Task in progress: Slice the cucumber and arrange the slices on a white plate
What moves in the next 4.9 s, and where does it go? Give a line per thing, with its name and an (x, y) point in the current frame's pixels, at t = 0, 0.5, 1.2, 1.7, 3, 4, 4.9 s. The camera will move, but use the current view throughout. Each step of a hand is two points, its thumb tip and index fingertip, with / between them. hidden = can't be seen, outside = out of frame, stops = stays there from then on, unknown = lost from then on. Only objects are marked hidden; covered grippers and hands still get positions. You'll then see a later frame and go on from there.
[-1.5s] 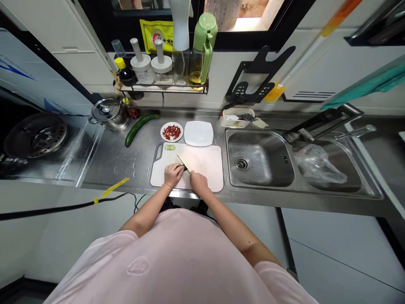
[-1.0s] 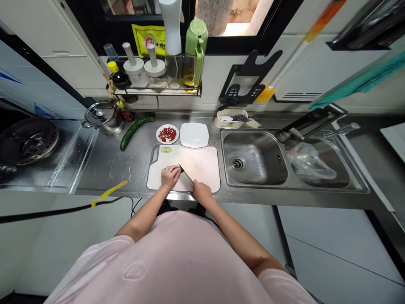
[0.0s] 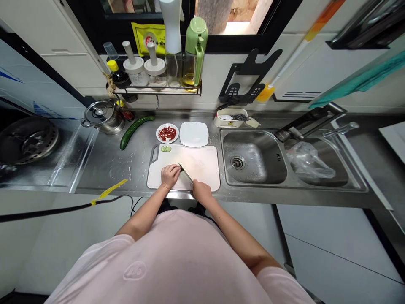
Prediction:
kitchen knife: (187, 174) (187, 174) (184, 171) (190, 177) (198, 172) stops
cucumber slice: hidden hidden hidden hidden (192, 164) (188, 163) (169, 148)
left hand: (180, 170)/(180, 168) (180, 170)/(180, 168) (179, 170)/(180, 168) (179, 169)/(181, 168) (186, 164)/(186, 159) (189, 166)/(189, 165) (170, 150)/(168, 146)
right hand: (197, 187)/(195, 186) (197, 187)/(195, 186) (194, 182)/(192, 181) (198, 187)/(197, 188) (201, 182)/(204, 174) (203, 183)/(204, 174) (205, 180)/(207, 174)

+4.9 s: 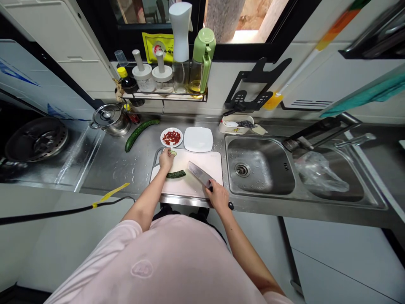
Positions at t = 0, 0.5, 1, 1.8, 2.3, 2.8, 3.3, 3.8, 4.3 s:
kitchen knife: (202, 177) (202, 176) (200, 175) (194, 173) (190, 174) (188, 174) (188, 175) (191, 180) (188, 176)
left hand: (173, 155)/(171, 150) (172, 157)/(174, 152) (173, 164)/(173, 162) (180, 174)/(182, 173) stops
right hand: (207, 187)/(210, 180) (208, 187)/(210, 180) (208, 185)/(208, 181) (198, 183)/(200, 185) (196, 183)/(197, 185) (195, 184)/(196, 185) (195, 184)/(196, 186) (199, 191)/(199, 193) (195, 186)/(195, 187)

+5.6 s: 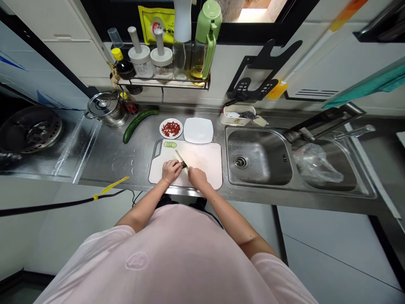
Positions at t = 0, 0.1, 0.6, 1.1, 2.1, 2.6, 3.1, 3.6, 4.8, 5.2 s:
kitchen knife: (183, 161) (182, 161) (186, 166) (183, 162) (183, 163) (185, 165) (185, 165) (185, 165) (187, 168) (190, 173)
right hand: (190, 171)/(190, 172) (189, 170)/(189, 171) (194, 177)/(194, 179) (190, 171)/(189, 173) (190, 172)/(190, 173) (193, 177)/(192, 178) (193, 176)/(192, 177) (193, 176)/(192, 176) (196, 180)/(194, 180) (198, 185)/(198, 186)

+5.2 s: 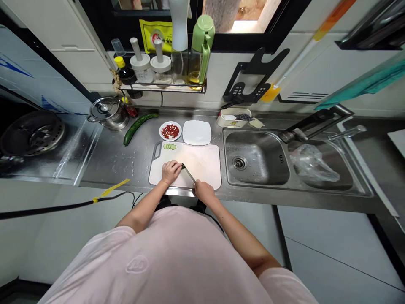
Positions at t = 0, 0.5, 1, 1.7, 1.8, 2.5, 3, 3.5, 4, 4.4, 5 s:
kitchen knife: (190, 174) (193, 176) (198, 168) (198, 171) (198, 173) (194, 171) (201, 170) (200, 165) (192, 166) (188, 167) (187, 167)
small cucumber slice: hidden hidden hidden (193, 165) (192, 166) (182, 153) (147, 139) stops
left hand: (181, 168)/(182, 165) (181, 167)/(182, 165) (181, 167)/(181, 164) (186, 166)/(186, 158) (190, 167)/(191, 162) (181, 155)/(181, 154) (148, 140)/(142, 138) (175, 162)/(175, 159) (180, 167)/(181, 164) stops
right hand: (197, 186)/(197, 186) (200, 186)/(201, 187) (206, 181)/(207, 177) (204, 182)/(206, 172) (203, 182)/(204, 172) (202, 180)/(202, 171) (209, 180)/(210, 172) (206, 176)/(205, 177) (198, 176)/(199, 178) (196, 177)/(196, 178) (195, 178)/(195, 179)

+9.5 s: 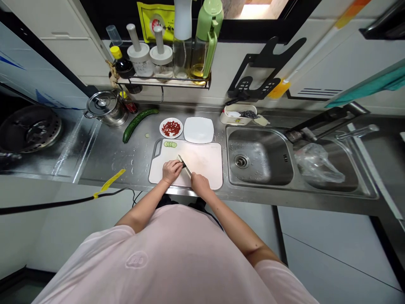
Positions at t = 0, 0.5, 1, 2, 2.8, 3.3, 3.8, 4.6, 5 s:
kitchen knife: (186, 166) (184, 163) (187, 170) (186, 167) (183, 162) (187, 168) (191, 175) (197, 168) (199, 168)
right hand: (194, 179)/(193, 179) (193, 175)/(191, 176) (196, 182)/(195, 182) (195, 180)/(194, 180) (193, 175)/(191, 174) (197, 182)/(195, 181) (199, 187)/(198, 186) (203, 181)/(203, 179) (204, 180)/(206, 173)

